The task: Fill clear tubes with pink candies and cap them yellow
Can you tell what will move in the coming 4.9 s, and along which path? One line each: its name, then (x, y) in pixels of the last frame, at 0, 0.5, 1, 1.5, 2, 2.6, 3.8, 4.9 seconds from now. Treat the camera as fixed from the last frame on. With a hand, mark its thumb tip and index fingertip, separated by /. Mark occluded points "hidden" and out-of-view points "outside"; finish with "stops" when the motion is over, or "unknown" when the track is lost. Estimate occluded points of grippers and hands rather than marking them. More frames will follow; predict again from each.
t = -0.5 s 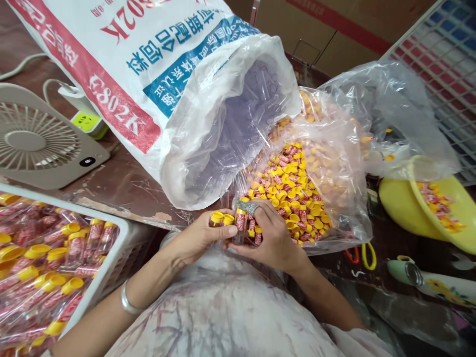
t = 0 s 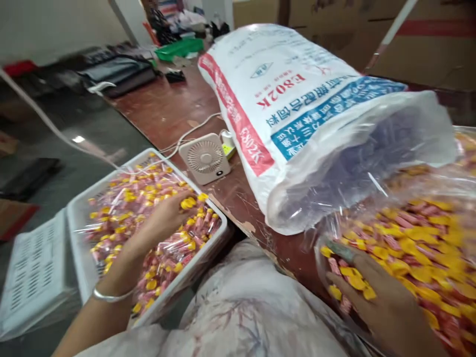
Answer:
bunch of yellow-capped clear tubes: (191, 203) (159, 198) hidden hidden hidden hidden hidden hidden
clear tube with pink candy: hidden hidden (303, 256) (297, 265) (285, 255) (304, 268) (340, 279) (347, 301)
yellow cap: hidden hidden (290, 257) (314, 269) (300, 257) (323, 275) (328, 266) (325, 281)
left hand: (197, 209)/(197, 205) (163, 203)/(166, 187) (305, 274)/(311, 253) (310, 278)/(304, 267) (299, 261)/(289, 258) (320, 277)/(306, 275) (316, 263)/(326, 261) (311, 281)/(309, 289)
right hand: (337, 275)/(331, 256) (330, 275)/(321, 266) (299, 262)/(307, 271) (318, 266)/(333, 288) (372, 265)/(372, 267) (326, 287)/(323, 273) (328, 280)/(341, 289) (335, 297)/(348, 312)

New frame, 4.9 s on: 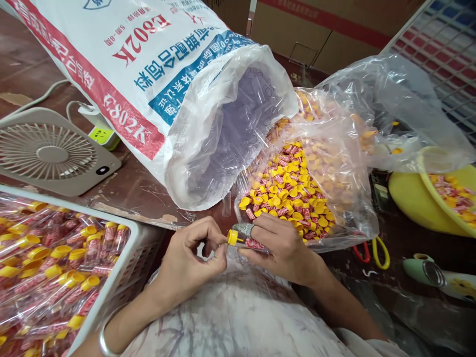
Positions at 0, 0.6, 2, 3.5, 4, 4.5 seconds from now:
clear tube with pink candy: (249, 243) (248, 237) (240, 232) hidden hidden (251, 263)
yellow cap: (233, 237) (234, 233) (230, 232) hidden hidden (242, 273)
left hand: (222, 244)/(219, 253) (226, 242)/(233, 231) (224, 238)/(221, 244) unknown
right hand: (240, 246)/(253, 249) (241, 241)/(254, 245) (241, 236)/(245, 231) unknown

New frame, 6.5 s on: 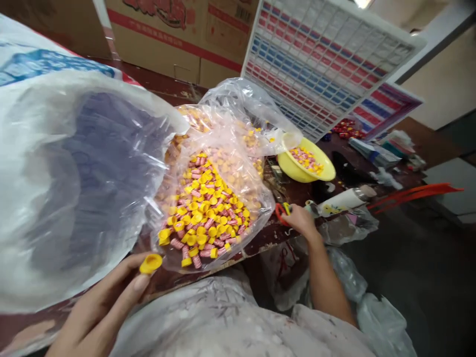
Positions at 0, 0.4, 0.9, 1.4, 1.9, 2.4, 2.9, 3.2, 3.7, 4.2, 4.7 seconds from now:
clear tube with pink candy: (140, 273) (161, 269) (148, 276) (142, 277) (133, 276) (129, 278) (125, 273) (136, 274) (131, 277) (97, 285) (129, 272)
yellow cap: (151, 264) (172, 258) (159, 264) (156, 262) (148, 261) (144, 261) (137, 257) (151, 260) (147, 261) (105, 270) (145, 256)
red and yellow scissors: (282, 209) (266, 259) (218, 258) (217, 259) (219, 254) (218, 259) (220, 250) (219, 256) (217, 264) (210, 262) (213, 258)
left hand: (158, 267)/(165, 254) (175, 266)/(181, 253) (165, 272)/(169, 265) (163, 271)/(169, 267) (152, 269)/(162, 254) (154, 265)/(161, 261) (144, 267)/(151, 252) (155, 267)/(161, 257) (157, 265)/(157, 260) (137, 259)/(119, 286) (147, 264)/(153, 251)
right hand: (286, 214)/(294, 216) (256, 248)/(257, 243) (228, 267)/(216, 251) (224, 273)/(216, 261) (230, 252)/(231, 254) (225, 256)/(234, 263) (229, 257)/(231, 255) (229, 256)/(231, 257) (225, 267)/(233, 271) (204, 272)/(223, 276) (215, 268)/(217, 259)

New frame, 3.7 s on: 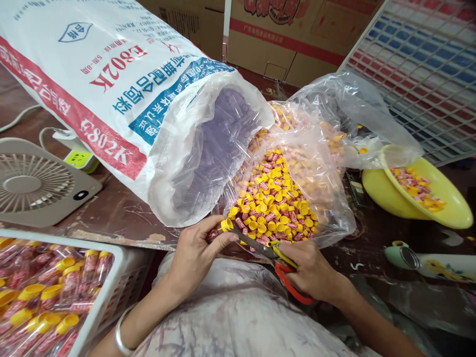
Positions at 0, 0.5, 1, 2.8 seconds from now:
clear tube with pink candy: (216, 232) (199, 227) (217, 228) (212, 226)
yellow cap: (227, 225) (204, 219) (228, 221) (211, 187)
red and yellow scissors: (272, 255) (268, 250) (268, 248) (370, 249)
left hand: (235, 232)/(232, 228) (224, 220)/(209, 235) (231, 227)/(232, 220) (216, 223)/(216, 209)
right hand: (281, 261)/(290, 269) (263, 256)/(279, 269) (271, 258)/(273, 251) (366, 238)/(376, 254)

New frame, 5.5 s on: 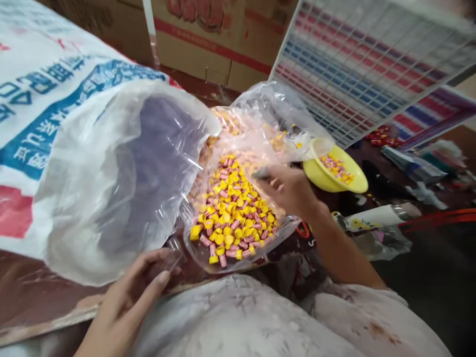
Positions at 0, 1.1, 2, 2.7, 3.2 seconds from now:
clear tube with pink candy: (168, 262) hidden (187, 274) (179, 275) (176, 267)
right hand: (258, 178)/(261, 182) (304, 131)/(309, 121) (212, 244)/(209, 236) (177, 313)/(180, 263) (210, 263)/(214, 264)

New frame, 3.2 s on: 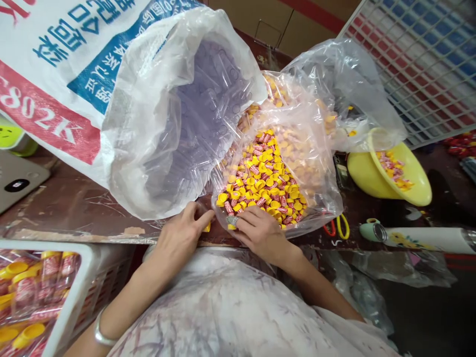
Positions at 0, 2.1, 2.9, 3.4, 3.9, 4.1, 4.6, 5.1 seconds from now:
clear candy tube with yellow cap: hidden hidden (222, 211) (228, 213) (214, 194) (218, 186) (220, 201) (221, 210)
left hand: (198, 225)/(213, 215) (139, 217)/(156, 203) (226, 218)/(226, 211) (235, 222)/(234, 216) (211, 195)/(222, 190) (216, 186)/(227, 182) (224, 210)/(238, 195) (225, 215)/(227, 210)
right hand: (234, 229)/(237, 231) (232, 220)/(235, 218) (229, 211)/(229, 197) (214, 235)/(231, 205) (250, 197)/(253, 194) (237, 197)/(239, 197) (239, 198)/(239, 201) (230, 210)/(228, 214)

